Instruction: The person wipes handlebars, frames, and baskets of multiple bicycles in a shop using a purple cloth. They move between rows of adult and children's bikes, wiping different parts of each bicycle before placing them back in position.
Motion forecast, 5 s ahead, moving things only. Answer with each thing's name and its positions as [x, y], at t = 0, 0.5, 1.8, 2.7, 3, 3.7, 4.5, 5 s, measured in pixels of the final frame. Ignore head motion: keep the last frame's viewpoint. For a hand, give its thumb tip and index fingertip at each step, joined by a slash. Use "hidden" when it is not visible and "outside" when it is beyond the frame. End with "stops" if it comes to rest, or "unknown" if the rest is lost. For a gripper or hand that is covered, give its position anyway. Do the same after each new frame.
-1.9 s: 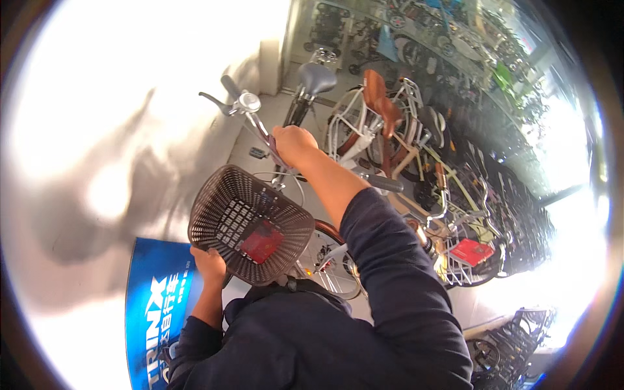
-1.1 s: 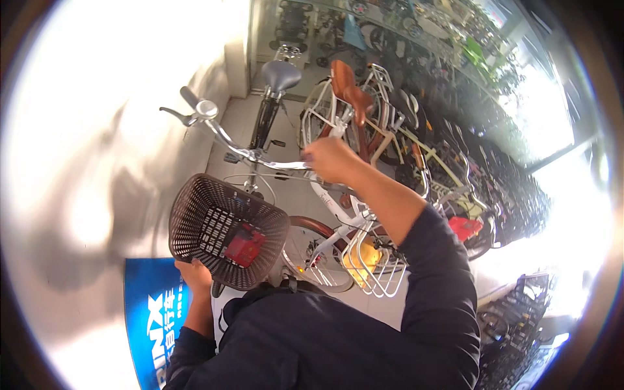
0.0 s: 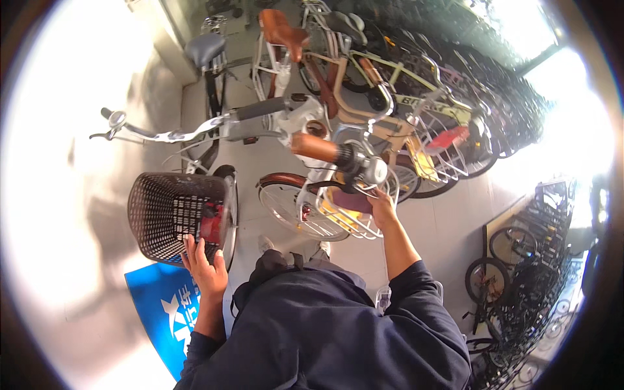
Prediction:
purple cloth: [351, 200] [346, 218] [401, 289] [431, 288] [455, 263] [450, 175] [499, 226] [505, 208]
black city bicycle with dark brown basket: [203, 151] [528, 151] [528, 151] [528, 151] [528, 151] [528, 151] [528, 151] hidden
white city bicycle with brown saddle and white basket: [304, 141] [333, 146] [373, 90] stops
left hand: [217, 254]/[201, 240] [325, 245]/[320, 216] [372, 250]/[389, 228] [440, 271]/[433, 268] [458, 263]/[455, 263] [450, 178]/[451, 171] [435, 204]/[418, 205] [450, 181]/[440, 183]
right hand: [368, 191]/[364, 187] [354, 219]/[347, 213] [403, 289]/[402, 284] [436, 287]/[429, 286] [459, 266]/[453, 267] [452, 257]/[447, 258] [501, 226]/[498, 220] [506, 206]/[503, 203]

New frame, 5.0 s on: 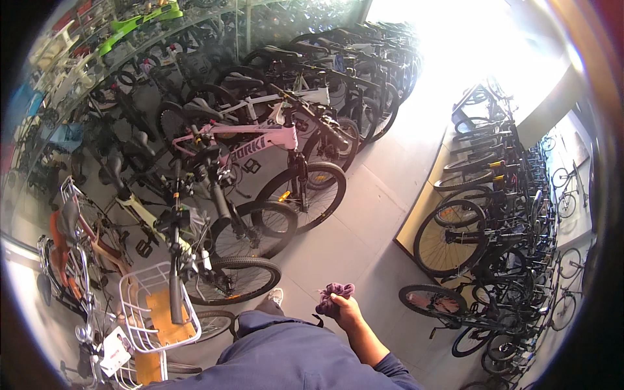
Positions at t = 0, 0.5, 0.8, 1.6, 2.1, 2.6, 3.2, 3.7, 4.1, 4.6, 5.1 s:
purple cloth: [334, 297] [358, 249] [363, 215] [360, 168] [313, 130] [323, 147] [301, 159] [337, 185] [367, 99] [365, 89] [363, 93]
left hand: [224, 309]/[223, 311] [259, 280]/[257, 282] [366, 220]/[361, 213] [358, 172]/[360, 169] [316, 138]/[305, 128] [323, 152]/[319, 144] [295, 152]/[298, 154] [327, 182]/[328, 179] [369, 98]/[365, 97] [366, 91]/[364, 88] [369, 99]/[365, 94]
right hand: [332, 297]/[329, 290] [354, 244]/[350, 242] [369, 212]/[360, 224] [366, 171]/[363, 168] [393, 178]/[390, 182] [393, 188]/[390, 194] [396, 202]/[394, 206] [413, 233]/[417, 240] [421, 210]/[424, 212] [424, 183]/[426, 184] [409, 161]/[408, 164]

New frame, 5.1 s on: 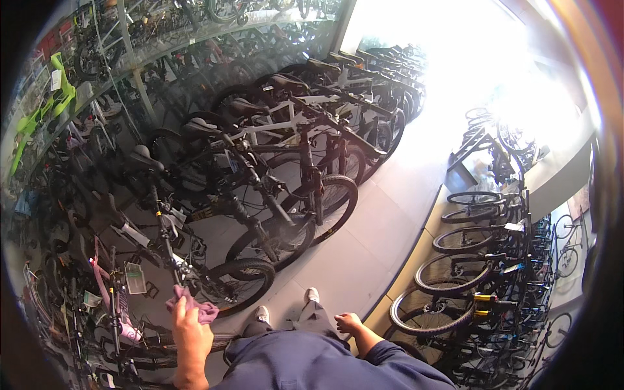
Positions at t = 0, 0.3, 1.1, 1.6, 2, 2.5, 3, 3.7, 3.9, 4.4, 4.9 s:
purple cloth: [193, 306] [183, 305] [189, 309] [208, 315] [259, 211] [277, 197] [285, 199] [287, 193] [258, 194] [284, 188] [336, 111]
left hand: [202, 320]/[197, 308] [187, 312]/[181, 308] [176, 312]/[181, 307] [197, 321]/[198, 304] [271, 220]/[267, 210] [272, 203]/[270, 200] [280, 190]/[276, 187] [279, 193]/[276, 189] [265, 204]/[259, 203] [289, 197]/[286, 199] [348, 119]/[345, 120]
right hand: [336, 316]/[335, 319] [353, 302]/[352, 300] [355, 308]/[353, 305] [349, 281]/[348, 284] [372, 309]/[368, 309] [373, 308]/[377, 312] [380, 286]/[381, 290] [379, 240]/[379, 242] [386, 236]/[386, 240] [392, 235]/[394, 238] [390, 249]/[390, 251]

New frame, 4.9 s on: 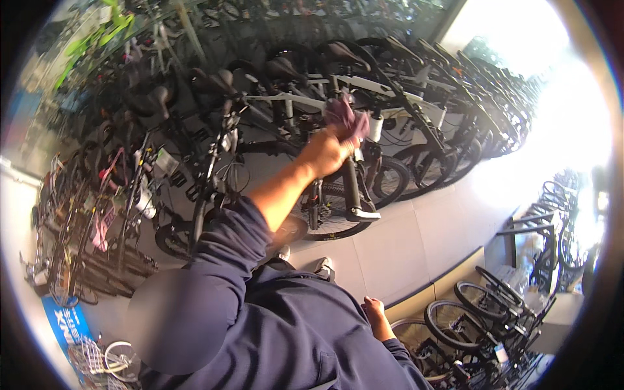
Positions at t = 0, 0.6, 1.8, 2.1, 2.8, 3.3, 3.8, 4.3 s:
purple cloth: [346, 120] [331, 129] [452, 209] [403, 141] [469, 114] [510, 117] [506, 115] [516, 195]
left hand: [358, 139]/[357, 138] [321, 121]/[316, 114] [413, 142]/[414, 146] [403, 141]/[409, 138] [394, 151]/[379, 150] [471, 147]/[465, 129] [483, 140]/[482, 127] [476, 175]/[471, 167]
right hand: [364, 297]/[363, 299] [336, 335]/[335, 337] [449, 214]/[446, 205] [415, 156]/[409, 156] [475, 121]/[473, 118] [510, 125]/[510, 122] [507, 117]/[503, 119] [515, 195]/[514, 191]

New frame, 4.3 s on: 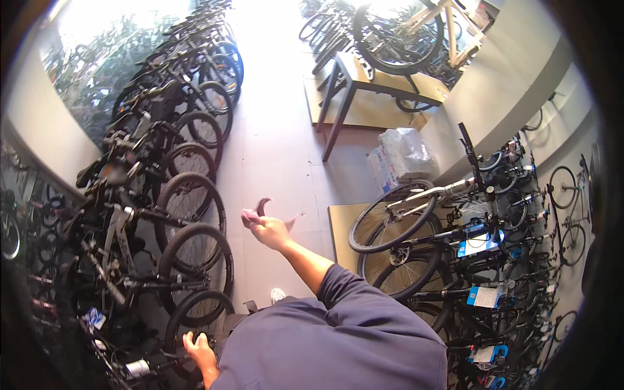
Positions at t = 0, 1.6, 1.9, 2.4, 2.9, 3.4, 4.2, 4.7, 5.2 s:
purple cloth: [254, 215] [343, 76] [337, 65] [378, 86] [422, 88] [417, 86] [416, 96] [410, 83] [392, 71]
left hand: [201, 336]/[190, 332] [269, 112]/[264, 112] [277, 95]/[273, 96] [332, 76]/[332, 73] [359, 82]/[353, 77] [359, 80]/[351, 76] [359, 79]/[352, 76] [363, 80]/[356, 77] [363, 84]/[359, 76]
right hand: [252, 226]/[248, 217] [343, 68]/[347, 67] [341, 70]/[340, 67] [383, 90]/[380, 85] [421, 90]/[422, 87] [417, 85]/[418, 83] [419, 100]/[420, 102] [411, 86]/[412, 84] [390, 76]/[390, 72]

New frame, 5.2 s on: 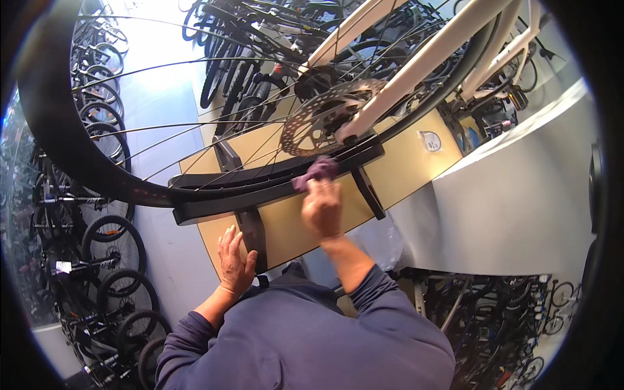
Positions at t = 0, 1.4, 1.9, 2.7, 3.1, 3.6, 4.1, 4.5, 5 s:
purple cloth: [316, 174] [263, 183] [348, 160] [322, 166] [298, 172] [245, 162] [245, 153] [238, 141] [235, 238]
left hand: [255, 253]/[241, 234] [243, 185]/[260, 182] [341, 160]/[350, 160] [303, 166]/[311, 163] [275, 172]/[281, 174] [224, 174]/[234, 168] [239, 169]/[246, 163] [231, 163]/[232, 158] [234, 258]/[243, 239]
right hand: [314, 193]/[311, 181] [246, 259]/[254, 254] [230, 292]/[239, 291] [219, 289]/[225, 291] [205, 286]/[207, 289] [207, 291]/[218, 292] [200, 312]/[208, 311] stops

